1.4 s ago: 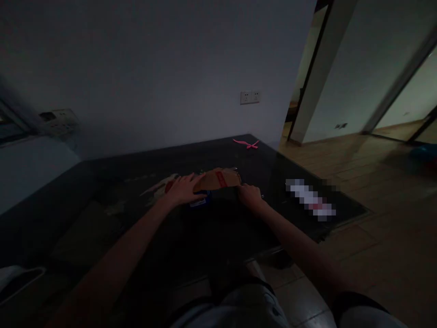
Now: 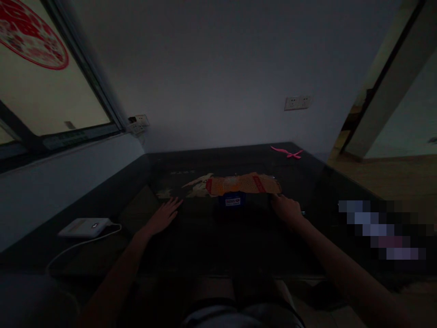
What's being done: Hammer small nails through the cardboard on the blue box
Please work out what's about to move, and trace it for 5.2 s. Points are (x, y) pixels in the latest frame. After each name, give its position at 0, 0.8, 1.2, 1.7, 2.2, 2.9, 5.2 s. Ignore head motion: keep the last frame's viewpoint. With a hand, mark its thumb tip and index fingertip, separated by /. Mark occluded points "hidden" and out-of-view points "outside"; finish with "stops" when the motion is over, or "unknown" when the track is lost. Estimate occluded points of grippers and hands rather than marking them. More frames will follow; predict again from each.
wooden-handled hammer: (272, 200) (272, 201) (273, 201) (272, 201) (273, 201) (272, 201) (280, 206)
small nail: hidden hidden hidden hidden hidden (211, 219) (201, 174)
left hand: (178, 211)/(182, 201) (234, 233)/(245, 218) (239, 232)/(246, 221) (212, 225)/(218, 223) (213, 231)/(214, 230) (209, 219)/(210, 218) (203, 175)/(200, 174)
right hand: (274, 201)/(272, 198) (273, 200)/(272, 198) (272, 200)/(272, 197) (273, 201)/(272, 197) (272, 201)/(271, 196) (273, 201)/(272, 197) (240, 205)/(238, 193)

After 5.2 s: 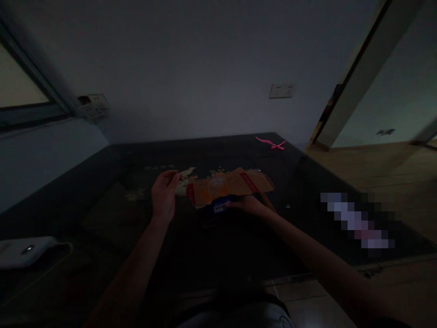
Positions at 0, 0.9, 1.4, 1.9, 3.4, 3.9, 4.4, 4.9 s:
wooden-handled hammer: (268, 202) (268, 202) (268, 202) hidden (227, 191) (230, 190) stops
small nail: (178, 174) (203, 178) (204, 180) (205, 180) (201, 183) (204, 183) stops
left hand: (180, 174)/(176, 173) (201, 177)/(201, 177) (203, 180)/(204, 179) stops
right hand: (226, 205)/(223, 191) (228, 204)/(225, 198) (239, 204)/(234, 198) (270, 196)/(265, 187) (231, 205)/(223, 201) (232, 204)/(224, 199) (233, 203)/(225, 198) (236, 205)/(225, 199)

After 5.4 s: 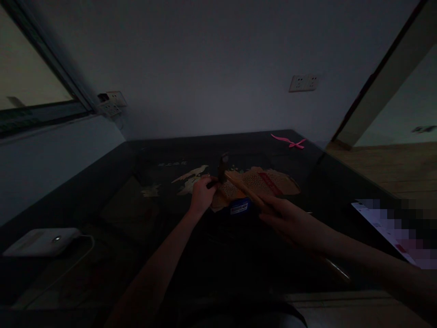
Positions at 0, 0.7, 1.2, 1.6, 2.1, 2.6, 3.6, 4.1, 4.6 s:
wooden-handled hammer: (257, 200) (288, 215) (304, 221) (306, 217) (305, 223) (303, 224) (293, 218) (290, 217) (288, 188)
small nail: hidden hidden hidden hidden (215, 233) (214, 208) (227, 177) (226, 178) (225, 182)
left hand: (219, 184)/(221, 182) (222, 182)/(223, 180) (212, 231)/(217, 228) (213, 243)/(213, 242) (211, 234)/(212, 233) (212, 210)/(212, 207) (227, 176)/(226, 175) (226, 179)/(225, 177) (225, 181)/(225, 179)
right hand: (261, 214)/(247, 204) (294, 236)/(285, 217) (306, 242)/(293, 219) (309, 241)/(295, 220) (305, 242)/(294, 222) (303, 243)/(291, 221) (295, 242)/(285, 221) (293, 241)/(282, 222) (287, 214)/(275, 188)

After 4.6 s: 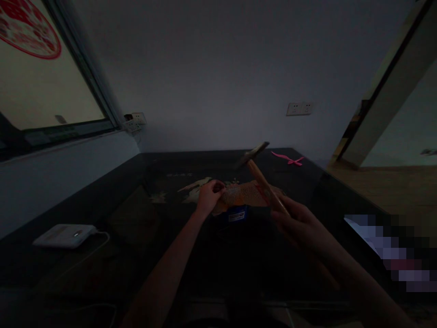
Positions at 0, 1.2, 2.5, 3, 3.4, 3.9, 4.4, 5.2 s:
wooden-handled hammer: (272, 194) (253, 201) (252, 201) (254, 201) (257, 203) (279, 215) (286, 218) (285, 220)
left hand: (224, 190)/(224, 188) (225, 192)/(222, 182) (225, 191)/(223, 184) (226, 192)/(222, 183) (225, 191)/(223, 184) (219, 185)/(220, 178) (212, 245)/(214, 240) (216, 204)/(217, 201)
right hand: (270, 214)/(264, 195) (253, 212)/(244, 204) (253, 216)/(242, 208) (255, 216)/(244, 207) (256, 218)/(248, 206) (278, 232)/(273, 216) (284, 233)/(277, 217) (283, 235)/(277, 218)

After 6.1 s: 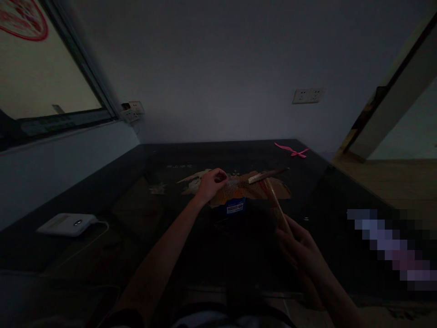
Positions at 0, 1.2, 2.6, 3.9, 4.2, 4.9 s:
wooden-handled hammer: (277, 209) (255, 191) (251, 193) (256, 203) (263, 199) (285, 217)
left hand: (227, 181)/(227, 179) (227, 184)/(223, 174) (227, 183)/(222, 174) (225, 185)/(225, 176) (227, 186)/(226, 179) (221, 203)/(226, 199)
right hand: (276, 229)/(273, 213) (256, 206)/(245, 198) (252, 210)/(243, 202) (257, 219)/(248, 204) (261, 215)/(255, 196) (281, 236)/(275, 217)

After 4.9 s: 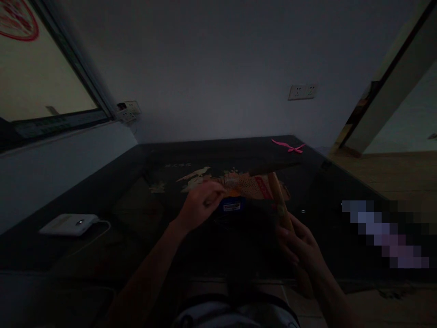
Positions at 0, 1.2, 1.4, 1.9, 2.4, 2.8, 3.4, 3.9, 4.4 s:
wooden-handled hammer: (282, 209) (282, 212) (281, 212) (282, 212) (280, 211) (277, 210) (272, 188) (257, 188) (259, 182)
small nail: hidden (219, 220) (222, 223) (216, 205) (226, 174) (227, 176) (227, 180) stops
left hand: (221, 198)/(225, 194) (216, 223)/(217, 222) (216, 222)/(217, 220) (214, 206)/(211, 201) (226, 172)/(225, 172) (228, 176)/(226, 175) (227, 180)/(227, 178) stops
right hand: (279, 226)/(273, 209) (278, 228)/(273, 211) (277, 228)/(272, 210) (278, 229)/(272, 211) (277, 228)/(271, 210) (276, 229)/(270, 212) (269, 205)/(265, 189) (254, 201)/(244, 192) (256, 200)/(248, 193)

